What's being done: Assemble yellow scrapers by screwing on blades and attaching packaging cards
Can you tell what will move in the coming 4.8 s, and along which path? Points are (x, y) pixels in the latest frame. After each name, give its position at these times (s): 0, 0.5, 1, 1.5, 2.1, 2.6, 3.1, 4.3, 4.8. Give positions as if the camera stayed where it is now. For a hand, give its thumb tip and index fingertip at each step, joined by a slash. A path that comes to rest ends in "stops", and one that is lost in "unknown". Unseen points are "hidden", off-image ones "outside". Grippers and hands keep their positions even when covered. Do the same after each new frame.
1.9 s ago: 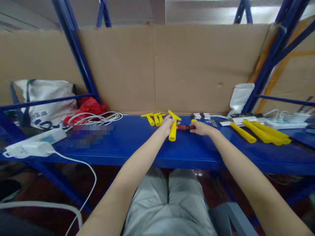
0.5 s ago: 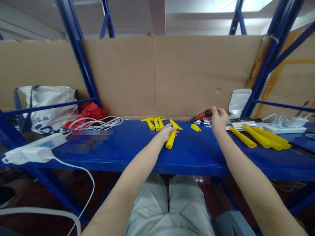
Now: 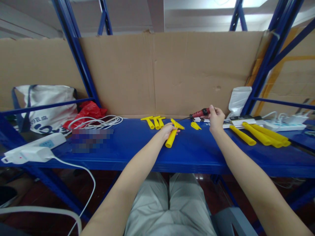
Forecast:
red and black screwdriver: (196, 115) (196, 115) (193, 115) (191, 112) stops
left hand: (176, 130)/(176, 122) (177, 130)/(176, 122) (174, 127)/(171, 120) (172, 124)/(168, 116) stops
right hand: (210, 104)/(210, 109) (210, 103)/(210, 109) (204, 105)/(204, 108) (204, 105)/(205, 111) (206, 104)/(202, 109) (205, 105)/(206, 111) stops

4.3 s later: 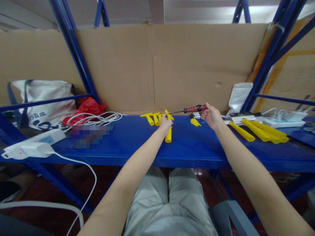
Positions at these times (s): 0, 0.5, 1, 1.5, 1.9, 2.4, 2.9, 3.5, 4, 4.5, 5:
red and black screwdriver: (191, 109) (191, 108) (191, 111) (191, 108) (192, 111) (191, 109) (191, 110) (191, 110) (191, 110) (193, 110) (197, 115)

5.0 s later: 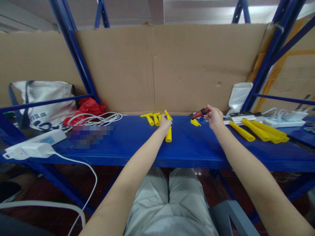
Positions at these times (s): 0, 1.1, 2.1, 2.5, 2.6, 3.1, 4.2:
red and black screwdriver: (197, 115) (189, 127) stops
left hand: (171, 123)/(167, 114) (175, 126)/(176, 117) (173, 125)/(175, 122) stops
right hand: (206, 103)/(211, 109) (197, 123)/(198, 128) (187, 127)/(191, 129) (189, 126)/(190, 128) (189, 124)/(191, 128) (210, 118)/(207, 117) (197, 114)/(195, 112)

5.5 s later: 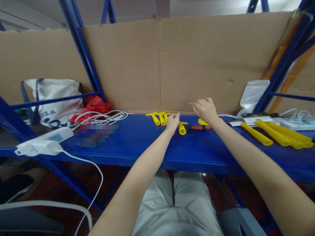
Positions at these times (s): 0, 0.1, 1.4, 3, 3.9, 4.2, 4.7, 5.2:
yellow scraper: (182, 128) (182, 128) (182, 128) (168, 121) (182, 119) (190, 125) (198, 128) (197, 125)
black and white packaging card: (198, 104) (188, 113) (188, 110) (195, 112) (185, 115) (185, 115) (189, 109) (194, 105)
left hand: (178, 113)/(181, 116) (178, 108)/(183, 114) (177, 116)/(180, 115) (164, 114)/(165, 112) (172, 113)/(172, 113) (180, 114)/(181, 114) (176, 106)/(184, 108) (191, 116)/(183, 116)
right hand: (194, 106)/(193, 107) (189, 113)/(187, 114) (195, 111)/(196, 106) (200, 107)/(204, 109) (193, 113)/(195, 114) (191, 111)/(195, 114) (196, 107)/(199, 110) (202, 105)/(203, 109)

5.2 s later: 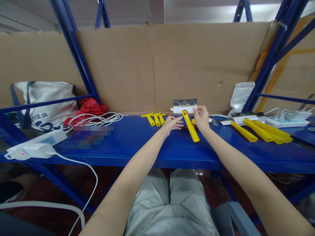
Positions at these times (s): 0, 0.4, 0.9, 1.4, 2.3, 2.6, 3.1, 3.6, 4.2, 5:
yellow scraper: (189, 125) (189, 127) (188, 127) (188, 128) (190, 129) (190, 128) (193, 127) (214, 118) (240, 123) (245, 125)
black and white packaging card: (185, 106) (184, 107) (184, 109) (185, 109) (183, 112) (182, 111) (182, 110) (209, 100) (226, 117) (230, 118)
left hand: (184, 116)/(177, 117) (188, 124)/(181, 120) (188, 124)/(182, 110) (189, 124)/(183, 108) (184, 124)/(181, 110) (185, 123)/(180, 108) (185, 123)/(181, 108) (184, 122)/(182, 110) stops
right hand: (194, 106)/(196, 109) (192, 106)/(195, 109) (192, 107)/(196, 108) (194, 108)/(196, 109) (183, 120)/(187, 115) (183, 122)/(184, 114) (185, 121)/(180, 116) (207, 112)/(204, 107) (232, 121)/(229, 116) (231, 121)/(232, 119)

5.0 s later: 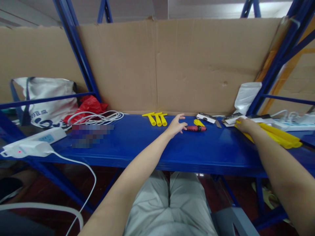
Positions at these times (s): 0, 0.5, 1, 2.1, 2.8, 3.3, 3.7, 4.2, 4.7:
yellow scraper: (163, 119) (163, 119) (162, 117) (168, 119) (181, 115) (190, 114) (191, 120) (177, 126) (174, 127)
left hand: (186, 124)/(185, 112) (180, 124)/(182, 117) (169, 125)/(166, 119) (167, 124)/(166, 119) (173, 115)/(172, 111) (180, 114)/(178, 111) (187, 128)/(185, 126) (181, 126)/(181, 123) (182, 125)/(180, 123)
right hand: (235, 123)/(236, 120) (236, 119)/(237, 118) (217, 105)/(215, 106) (206, 119)/(205, 121) (197, 118)/(196, 120) (203, 113)/(202, 111) (199, 114)/(200, 114) (190, 119)/(188, 119) (193, 118)/(189, 118)

